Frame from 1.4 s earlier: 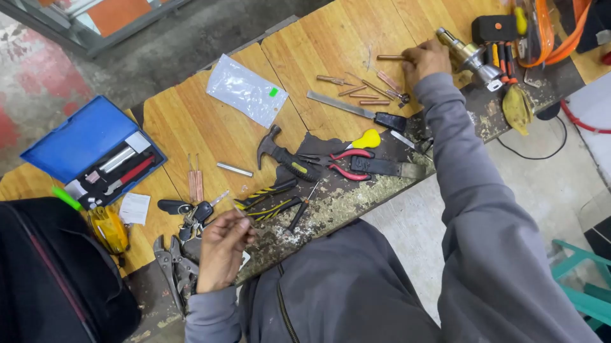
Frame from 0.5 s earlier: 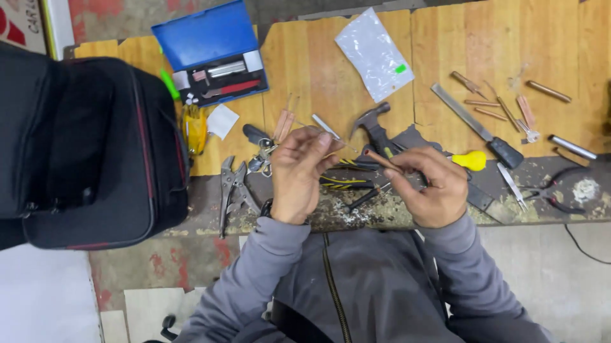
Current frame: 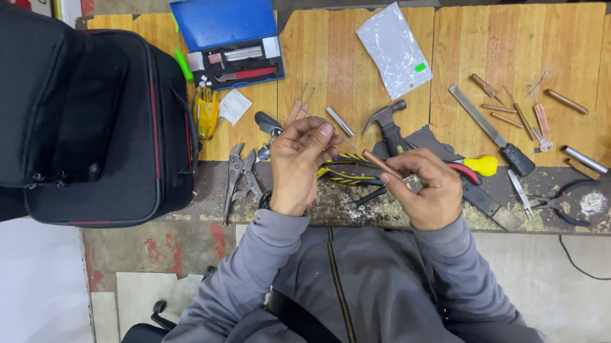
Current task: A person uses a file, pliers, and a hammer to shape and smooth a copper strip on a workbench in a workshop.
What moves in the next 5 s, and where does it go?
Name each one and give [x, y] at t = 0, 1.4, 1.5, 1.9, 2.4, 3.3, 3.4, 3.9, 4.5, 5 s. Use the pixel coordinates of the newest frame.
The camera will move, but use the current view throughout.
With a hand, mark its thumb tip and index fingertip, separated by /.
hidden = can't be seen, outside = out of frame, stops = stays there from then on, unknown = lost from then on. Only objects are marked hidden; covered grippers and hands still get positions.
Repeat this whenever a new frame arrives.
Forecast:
short copper tube: [383, 166] [355, 173] [357, 174] [366, 164] [354, 175] [354, 177] [354, 177] [355, 175] [357, 168] [355, 173]
thin metal wire pick: [329, 146] [360, 140] [360, 141] [360, 141] [360, 142] [360, 146] [360, 145] [361, 144] [357, 136] [359, 139]
left hand: [328, 128]/[323, 125] [354, 151]/[360, 147] [358, 149]/[361, 147] [363, 137]/[360, 140] [357, 153]/[356, 144] [355, 156]/[349, 141] [355, 155]/[349, 140] [357, 154]/[349, 139] [355, 144]/[348, 132] [355, 149]/[348, 136]
right hand: [383, 172]/[389, 164] [359, 138]/[359, 139] [359, 138]/[358, 140] [362, 134]/[363, 141] [360, 139]/[360, 144] [362, 137]/[362, 141] [361, 137]/[361, 141] [362, 137]/[361, 141] [356, 129]/[357, 136] [359, 131]/[359, 138]

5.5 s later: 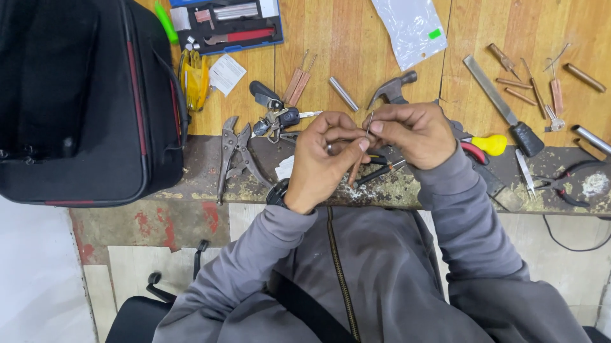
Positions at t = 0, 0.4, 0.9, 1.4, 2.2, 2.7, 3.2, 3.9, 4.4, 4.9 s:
short copper tube: [357, 164] [358, 164] [354, 162] [353, 161] [348, 158] [310, 156] [268, 160] [215, 165] [200, 183] [278, 183]
thin metal wire pick: [368, 124] [369, 125] [365, 123] [363, 121] [357, 125] [348, 127] hidden hidden [358, 95] [358, 95]
metal locking pliers: [235, 150] [235, 150] [235, 150] [235, 150] [235, 150] [235, 150] [232, 147] [229, 154] [214, 175] [365, 56]
left hand: [365, 141]/[355, 125] [365, 144]/[355, 125] [360, 142]/[351, 126] [360, 141]/[349, 126] [357, 151]/[352, 128] [325, 152]/[322, 139] [224, 144]/[234, 131] [215, 169]/[211, 164] [198, 193]/[205, 188] [278, 189]/[281, 179]
right hand: [376, 124]/[373, 126] [375, 125]/[370, 126] [373, 121]/[365, 119] [371, 122]/[362, 117] [361, 123]/[357, 120] [371, 94]/[367, 92] [364, 77]/[367, 66] [265, 194]/[269, 179] [252, 206]/[257, 187] [384, 79]/[384, 69]

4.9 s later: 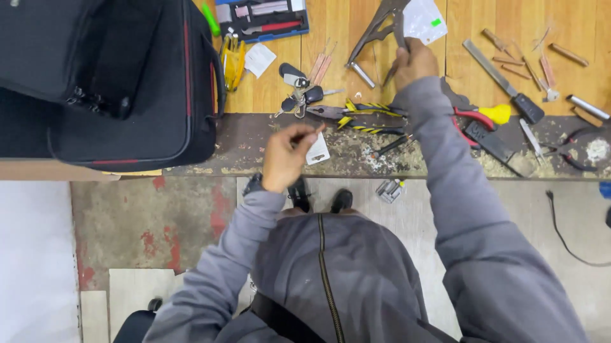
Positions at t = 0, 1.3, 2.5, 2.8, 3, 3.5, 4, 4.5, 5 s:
short copper tube: [314, 133] [278, 143] [296, 165] [296, 166] [294, 165] [297, 167] [294, 169] [297, 162] [298, 158]
metal locking pliers: [390, 19] [341, 62] stops
yellow and black pliers: [356, 118] [299, 157] [277, 150] stops
claw hammer: [447, 92] [447, 92] [413, 92] [412, 83] [399, 96] [312, 178] [302, 173] [317, 173] [306, 168]
left hand: [314, 137]/[316, 131] [269, 152]/[277, 144] [286, 176]/[298, 159] [285, 178]/[294, 163] [285, 175]/[290, 164] [292, 178]/[298, 170] [291, 176]/[296, 168] [294, 174]/[295, 168] [296, 169]/[295, 166]
right hand: [403, 49]/[401, 44] [306, 152]/[313, 153] [418, 108]/[443, 93] [417, 97]/[433, 88] [410, 108]/[416, 109] [333, 199]/[338, 174] [323, 192]/[322, 170] [337, 197]/[343, 173] [330, 190]/[329, 169]

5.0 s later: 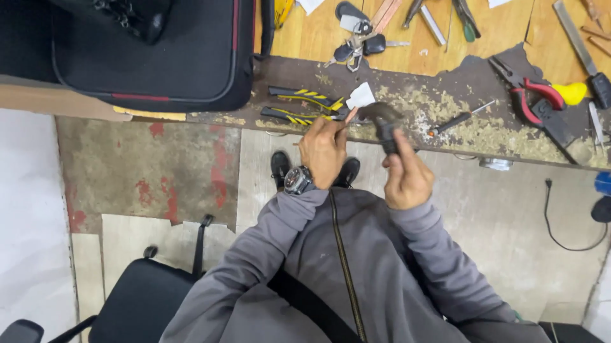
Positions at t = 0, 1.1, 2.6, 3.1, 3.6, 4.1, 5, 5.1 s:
short copper tube: [348, 118] [346, 109] hidden [342, 124] [345, 131] [357, 132] [346, 129] [350, 122]
yellow and black pliers: [313, 109] [313, 109] [304, 89] [310, 100] stops
claw hammer: [386, 129] [392, 103] [390, 142] [393, 142] [380, 142] [380, 142] [378, 139] [394, 147]
left hand: [344, 131]/[344, 126] [343, 119]/[342, 114] [358, 123]/[367, 116] [339, 126]/[332, 121] [345, 133]/[346, 137] [361, 136]/[365, 136] [345, 133]/[350, 142] [346, 132]/[351, 143]
right hand: [396, 158]/[397, 133] [383, 121]/[396, 97] [383, 154]/[392, 131] [381, 157]/[394, 135] [374, 156]/[383, 134] [375, 154]/[386, 133] [376, 154]/[386, 132] [385, 163]/[394, 143]

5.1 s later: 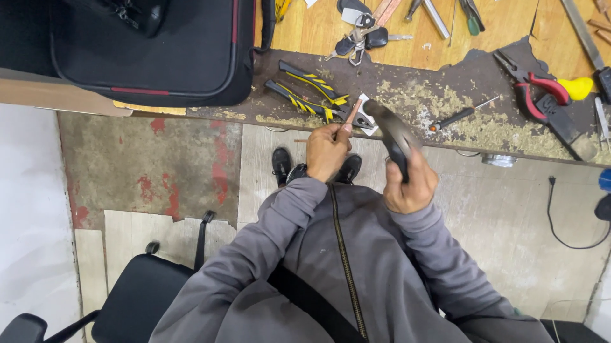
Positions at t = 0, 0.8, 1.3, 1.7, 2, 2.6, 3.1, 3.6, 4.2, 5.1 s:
short copper tube: [351, 116] [345, 121] [344, 122] [341, 123] [342, 117] [341, 106] [341, 106] [354, 121] [350, 100] [343, 96]
claw hammer: [395, 139] [381, 126] [373, 129] [399, 122] [392, 110] [396, 110] [380, 107] [418, 124] [395, 83] [392, 106]
left hand: [347, 127]/[352, 137] [344, 127]/[348, 134] [341, 132]/[345, 139] [339, 132]/[343, 138] [338, 131]/[342, 138] [340, 122]/[343, 131] [339, 121]/[342, 129] [346, 130]/[353, 125] [342, 115]/[347, 126] [340, 109]/[345, 121]
right hand: [387, 157]/[396, 137] [379, 146]/[388, 122] [370, 147]/[381, 125] [389, 145]/[401, 127] [388, 136]/[404, 110] [394, 140]/[410, 116] [377, 129]/[388, 103] [408, 150]/[415, 129] [381, 107]/[408, 81] [393, 133]/[407, 106]

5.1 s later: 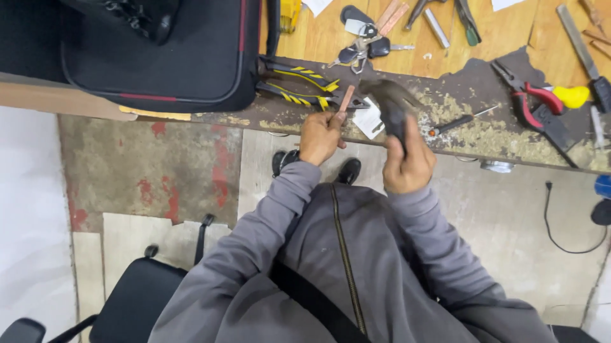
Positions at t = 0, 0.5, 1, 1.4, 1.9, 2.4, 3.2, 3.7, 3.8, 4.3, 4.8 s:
short copper tube: [345, 102] [365, 119] [371, 138] [376, 154] [368, 167] [349, 121] [347, 117] [347, 117] [345, 118] [345, 117] [348, 130]
yellow and black pliers: [308, 88] [308, 88] [317, 93] [311, 105] stops
claw hammer: [393, 112] [395, 86] [432, 96] [384, 106] [356, 126] [391, 112] [399, 118] [378, 117] [399, 103] [376, 126] [420, 117]
left hand: [342, 115]/[347, 126] [357, 131]/[363, 141] [326, 119]/[330, 85] [358, 146]/[372, 134] [360, 163]/[361, 150] [348, 131]/[348, 133] [345, 130]/[345, 137] [344, 128]/[345, 137] [344, 128]/[345, 139] [344, 129]/[346, 138] [347, 138]/[352, 134]
right hand: [395, 139]/[408, 113] [375, 115]/[385, 108] [402, 118]/[417, 115] [369, 134]/[371, 125] [354, 157]/[351, 146] [388, 130]/[397, 115] [398, 146]/[411, 124] [378, 134]/[388, 114] [397, 130]/[406, 101] [377, 145]/[385, 125] [399, 141]/[412, 125]

